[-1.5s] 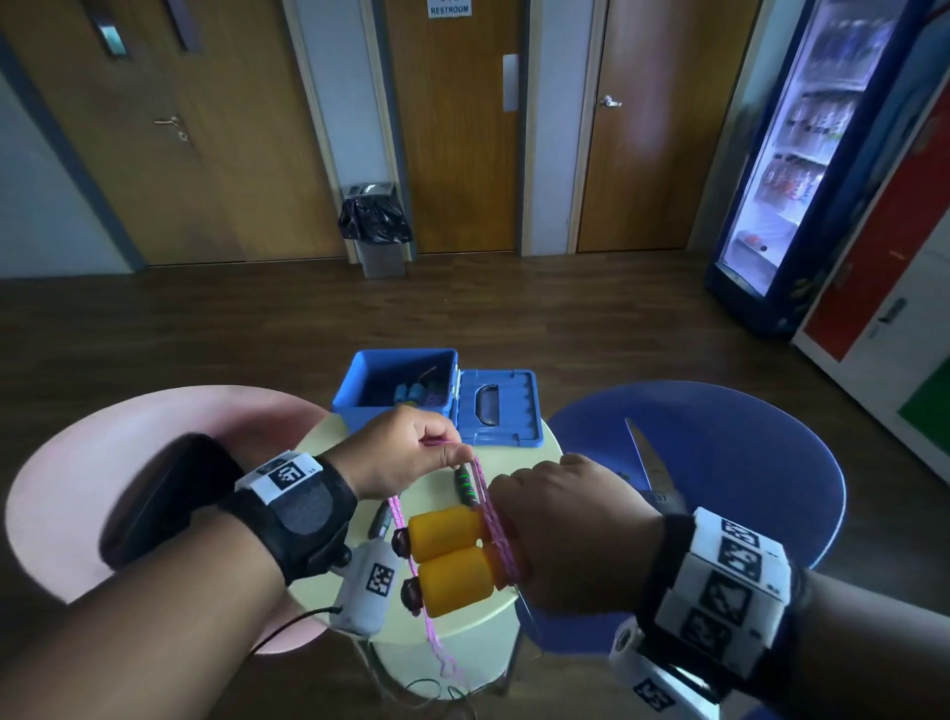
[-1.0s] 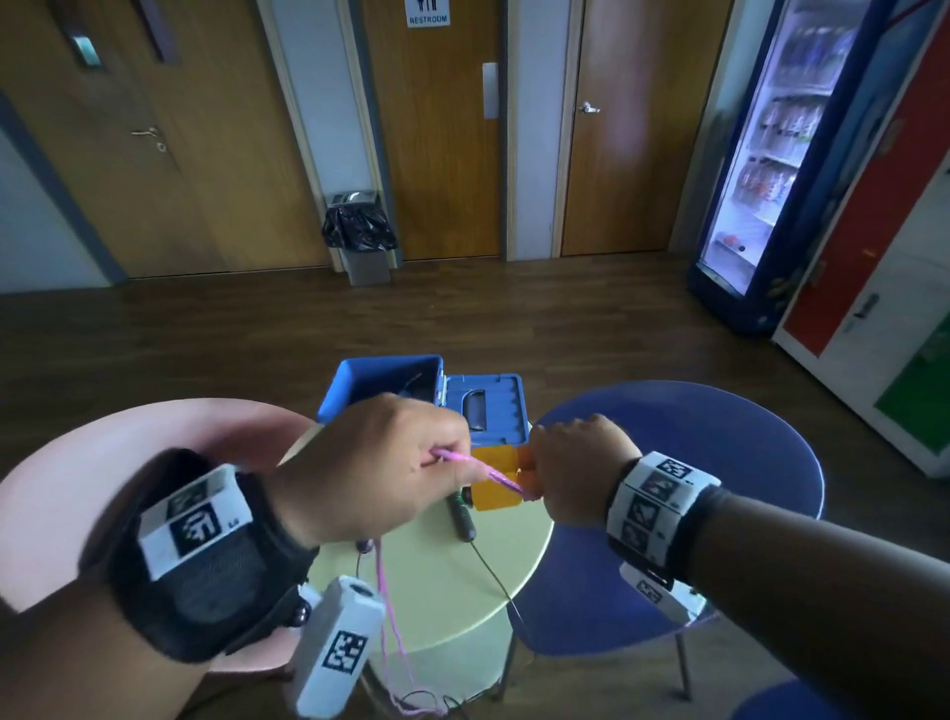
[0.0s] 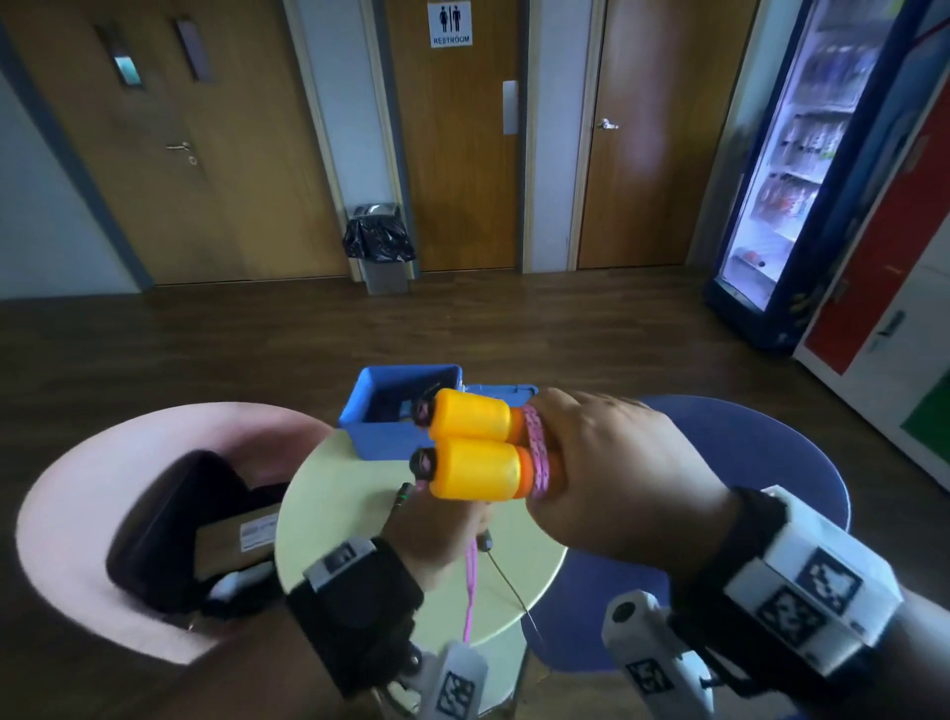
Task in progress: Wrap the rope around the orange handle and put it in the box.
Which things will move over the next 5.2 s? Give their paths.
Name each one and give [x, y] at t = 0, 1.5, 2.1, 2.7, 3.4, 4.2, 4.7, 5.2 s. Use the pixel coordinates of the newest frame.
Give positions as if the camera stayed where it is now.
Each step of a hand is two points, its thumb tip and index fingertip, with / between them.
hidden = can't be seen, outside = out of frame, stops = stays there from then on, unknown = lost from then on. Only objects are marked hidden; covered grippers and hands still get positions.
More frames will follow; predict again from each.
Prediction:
orange-handled jump rope with pink cord: [531, 451] [518, 475] [520, 503] [508, 510] [518, 484] [488, 394] [471, 392] [517, 376]
left hand: [495, 488]/[475, 503] [526, 504]/[506, 507] [519, 474]/[516, 480] [502, 470]/[490, 480] [490, 442]/[477, 456] [495, 443]/[500, 450] [468, 408]/[465, 466] [484, 452]/[510, 471]
right hand: [529, 493]/[541, 457] [548, 470]/[541, 457] [557, 503]/[552, 487] [551, 492]/[536, 471] [547, 492]/[527, 447] [513, 426]/[526, 391] [506, 421]/[499, 437] [553, 413]/[558, 408]

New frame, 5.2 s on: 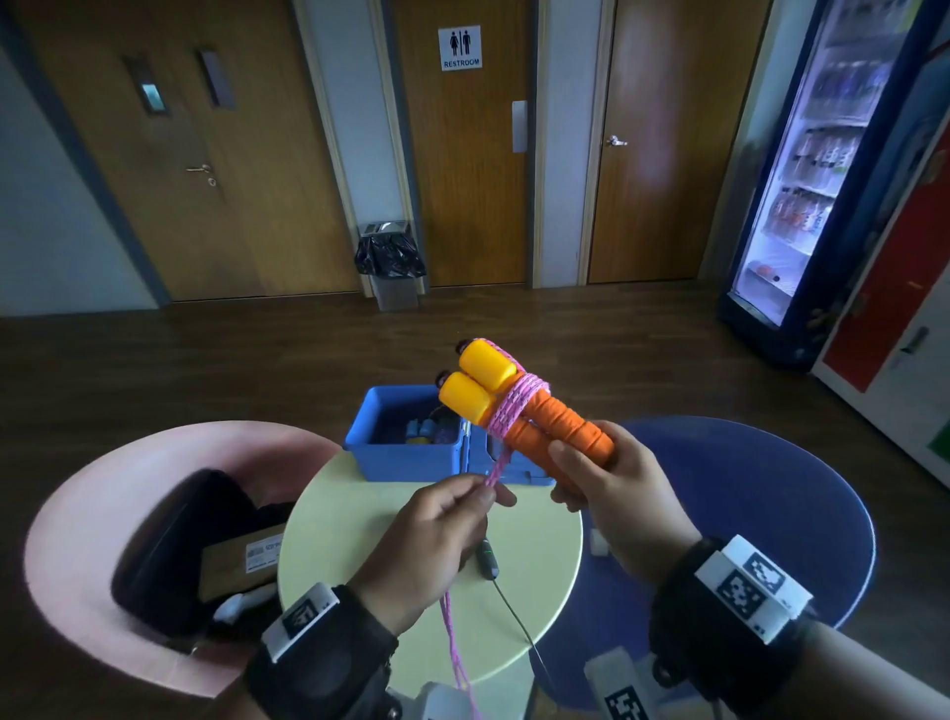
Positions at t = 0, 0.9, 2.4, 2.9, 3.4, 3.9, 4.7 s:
orange-handled jump rope with pink cord: [518, 407] [504, 476] [451, 450] [382, 409] [347, 358] [352, 390] [317, 414]
left hand: [484, 486]/[510, 507] [479, 512]/[469, 519] [470, 468]/[448, 495] [397, 450]/[402, 481] [349, 398]/[348, 419] [339, 396]/[340, 397] [319, 380]/[322, 391]
right hand: [555, 446]/[560, 441] [541, 489]/[561, 453] [514, 437]/[504, 432] [439, 403]/[437, 407] [386, 350]/[391, 349] [377, 378]/[387, 368] [342, 384]/[347, 379]

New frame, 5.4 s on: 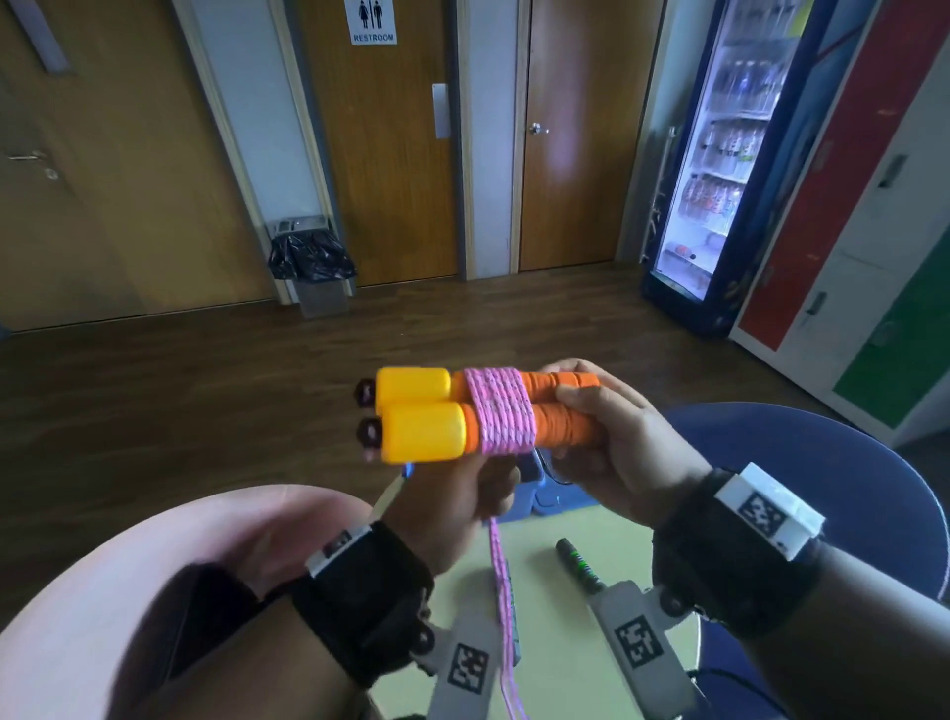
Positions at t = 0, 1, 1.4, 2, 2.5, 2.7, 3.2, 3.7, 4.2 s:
orange-handled jump rope with pink cord: [497, 411] [559, 431] [662, 474] [747, 504] [727, 491] [732, 480] [745, 487] [717, 425] [719, 353]
left hand: [514, 429]/[506, 455] [564, 476]/[539, 507] [678, 468]/[658, 454] [711, 445]/[686, 449] [673, 412]/[661, 424] [675, 413]/[655, 425] [679, 415]/[663, 428] [674, 430]/[668, 445] [735, 425]/[767, 442]
right hand: [552, 396]/[540, 388] [594, 423]/[603, 409] [671, 440]/[672, 426] [759, 460]/[755, 447] [762, 447]/[725, 439] [780, 434]/[734, 430] [778, 441]/[739, 437] [810, 390]/[771, 381] [760, 343]/[769, 340]

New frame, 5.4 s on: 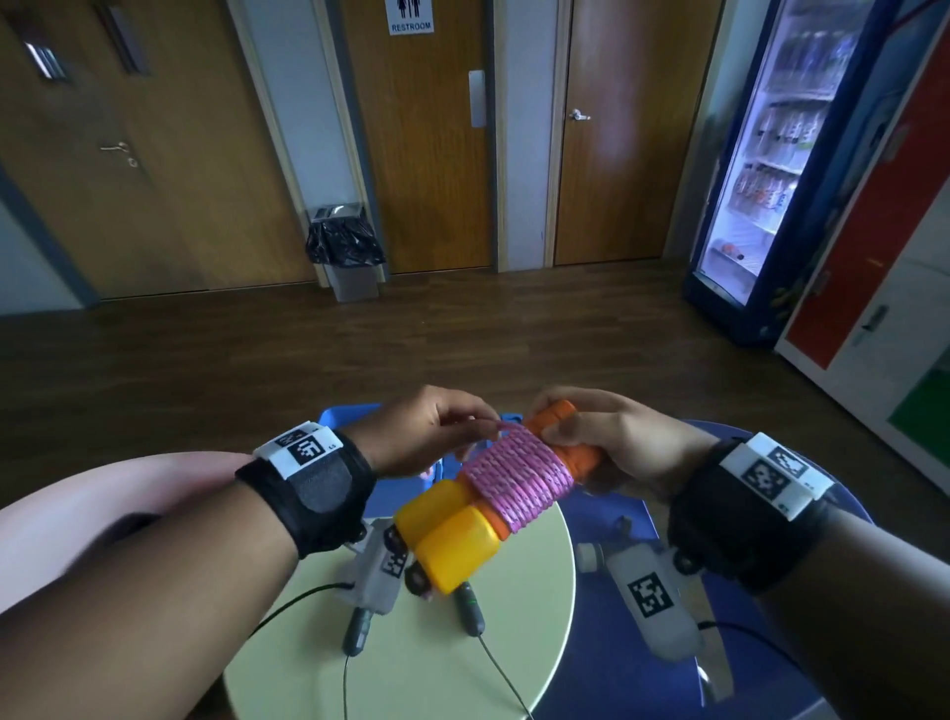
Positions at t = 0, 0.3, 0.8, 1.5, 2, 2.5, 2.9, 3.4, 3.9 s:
orange-handled jump rope with pink cord: [511, 480] [500, 435] [469, 402] [529, 386] [526, 387] [510, 449] [499, 501] [492, 459] [485, 455]
left hand: [506, 428]/[512, 432] [502, 412]/[535, 411] [500, 434]/[513, 445] [541, 442]/[525, 476] [552, 471]/[521, 490] [516, 454]/[492, 450] [520, 456]/[490, 468] [480, 412]/[452, 447] [452, 416]/[454, 437]
right hand: [545, 439]/[523, 434] [542, 402]/[523, 400] [515, 375]/[509, 382] [571, 369]/[577, 366] [571, 366]/[574, 370] [526, 418]/[540, 417] [512, 439]/[507, 444] [477, 439]/[480, 442] [490, 426]/[457, 454]

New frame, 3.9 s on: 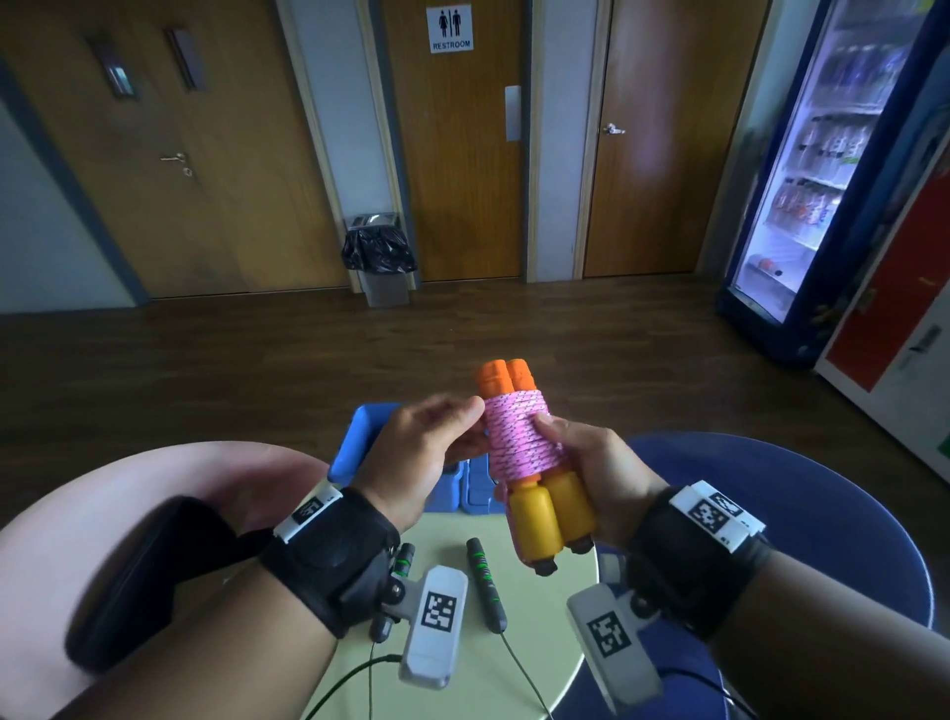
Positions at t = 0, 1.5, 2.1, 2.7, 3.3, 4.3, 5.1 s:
orange-handled jump rope with pink cord: [521, 445] [524, 443] [526, 437] [529, 431] [531, 443] [530, 474] [324, 474]
left hand: [490, 407]/[492, 426] [504, 395]/[503, 397] [518, 393]/[519, 397] [529, 385]/[520, 385] [527, 412]/[525, 413] [529, 439]/[508, 437] [320, 419]/[304, 443]
right hand: [527, 418]/[494, 443] [534, 388]/[499, 410] [533, 372]/[498, 398] [536, 367]/[506, 397] [542, 386]/[507, 412] [530, 416]/[504, 459] [321, 503]/[332, 501]

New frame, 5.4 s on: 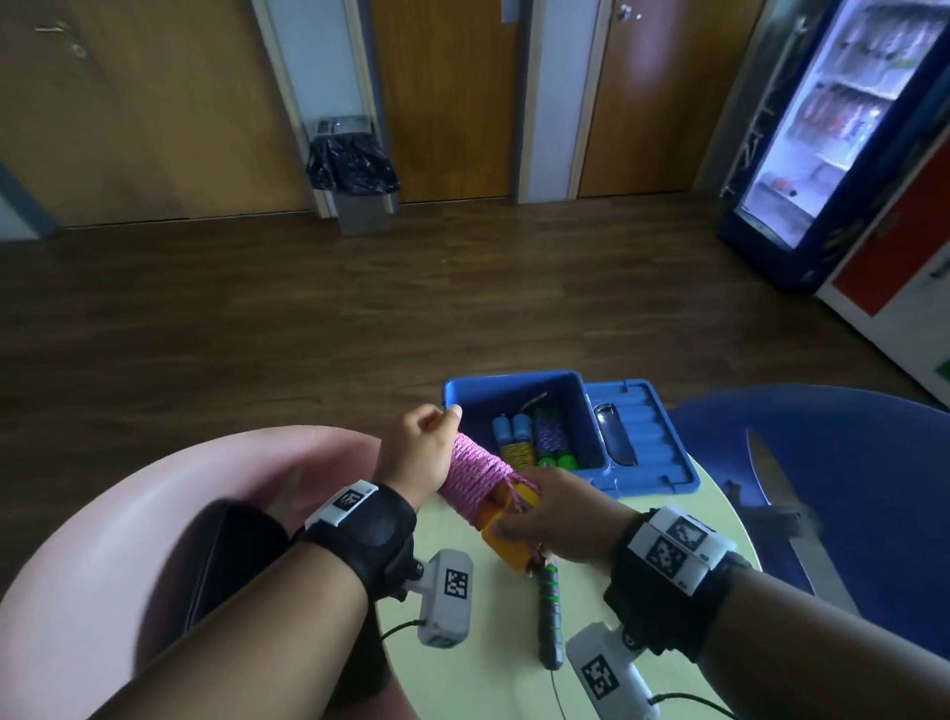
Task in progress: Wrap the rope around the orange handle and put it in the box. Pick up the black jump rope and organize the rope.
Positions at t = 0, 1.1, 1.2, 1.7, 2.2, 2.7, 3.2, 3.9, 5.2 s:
orange-handled jump rope with pink cord: [478, 482] [539, 431] [533, 418] [483, 432] [479, 454] [481, 475] stops
black jump rope with green-striped handles: [551, 615] [551, 615] [551, 615] [551, 615] [551, 615] [551, 615] [551, 615] [603, 592] [733, 460]
blue plastic box with hinged lid: [522, 430] [522, 430] [522, 430] [522, 430] [522, 430] [520, 440] [523, 450] [532, 468] [532, 468]
left hand: [454, 406]/[444, 443] [485, 467]/[477, 481] [485, 483]/[476, 479] [480, 514]/[476, 482] [483, 525]/[481, 488] [482, 574]/[483, 527] [469, 546]/[472, 510] [523, 629]/[511, 636] [757, 498]/[733, 452]
right hand: [490, 529]/[499, 515] [565, 391]/[578, 381] [558, 393]/[570, 385] [478, 439]/[490, 444] [501, 475]/[507, 477] [498, 508]/[506, 505] [610, 474]/[610, 457] [666, 618]/[673, 600] [737, 503]/[725, 501]

